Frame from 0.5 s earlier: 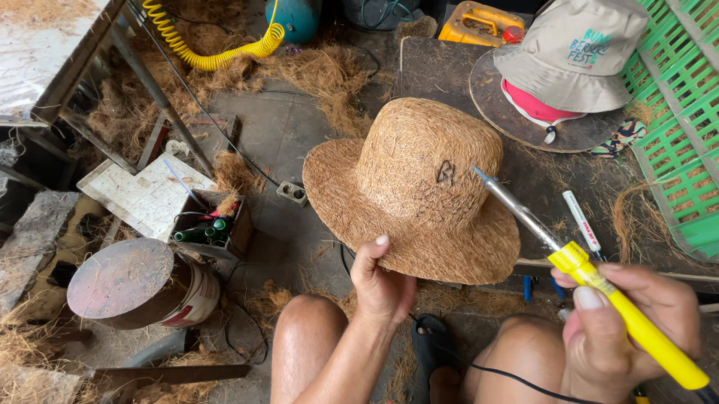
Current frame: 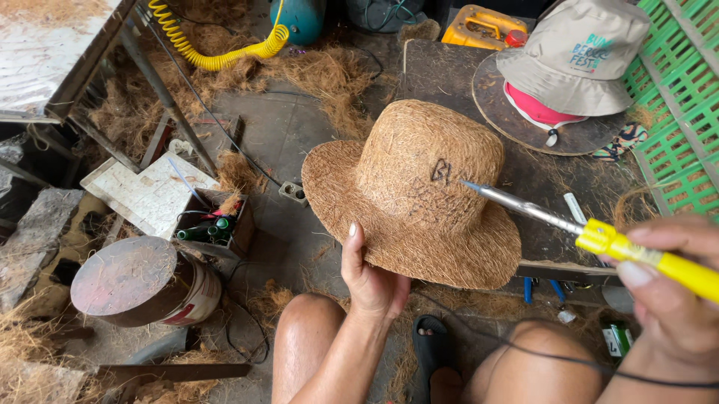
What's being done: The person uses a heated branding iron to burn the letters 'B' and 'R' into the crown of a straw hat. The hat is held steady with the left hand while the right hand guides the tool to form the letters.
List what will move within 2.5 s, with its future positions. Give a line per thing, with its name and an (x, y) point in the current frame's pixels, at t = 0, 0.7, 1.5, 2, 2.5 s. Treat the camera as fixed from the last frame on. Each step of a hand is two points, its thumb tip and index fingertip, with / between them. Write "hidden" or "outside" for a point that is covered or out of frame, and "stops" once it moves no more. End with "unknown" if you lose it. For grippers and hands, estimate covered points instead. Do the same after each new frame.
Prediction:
yellow-handled soldering iron: (607, 240) (582, 211) (571, 211) stops
right hand: (632, 268)/(643, 238) (612, 228)/(612, 203) (599, 234)/(596, 207) (596, 233)/(593, 211) (593, 236)/(589, 214)

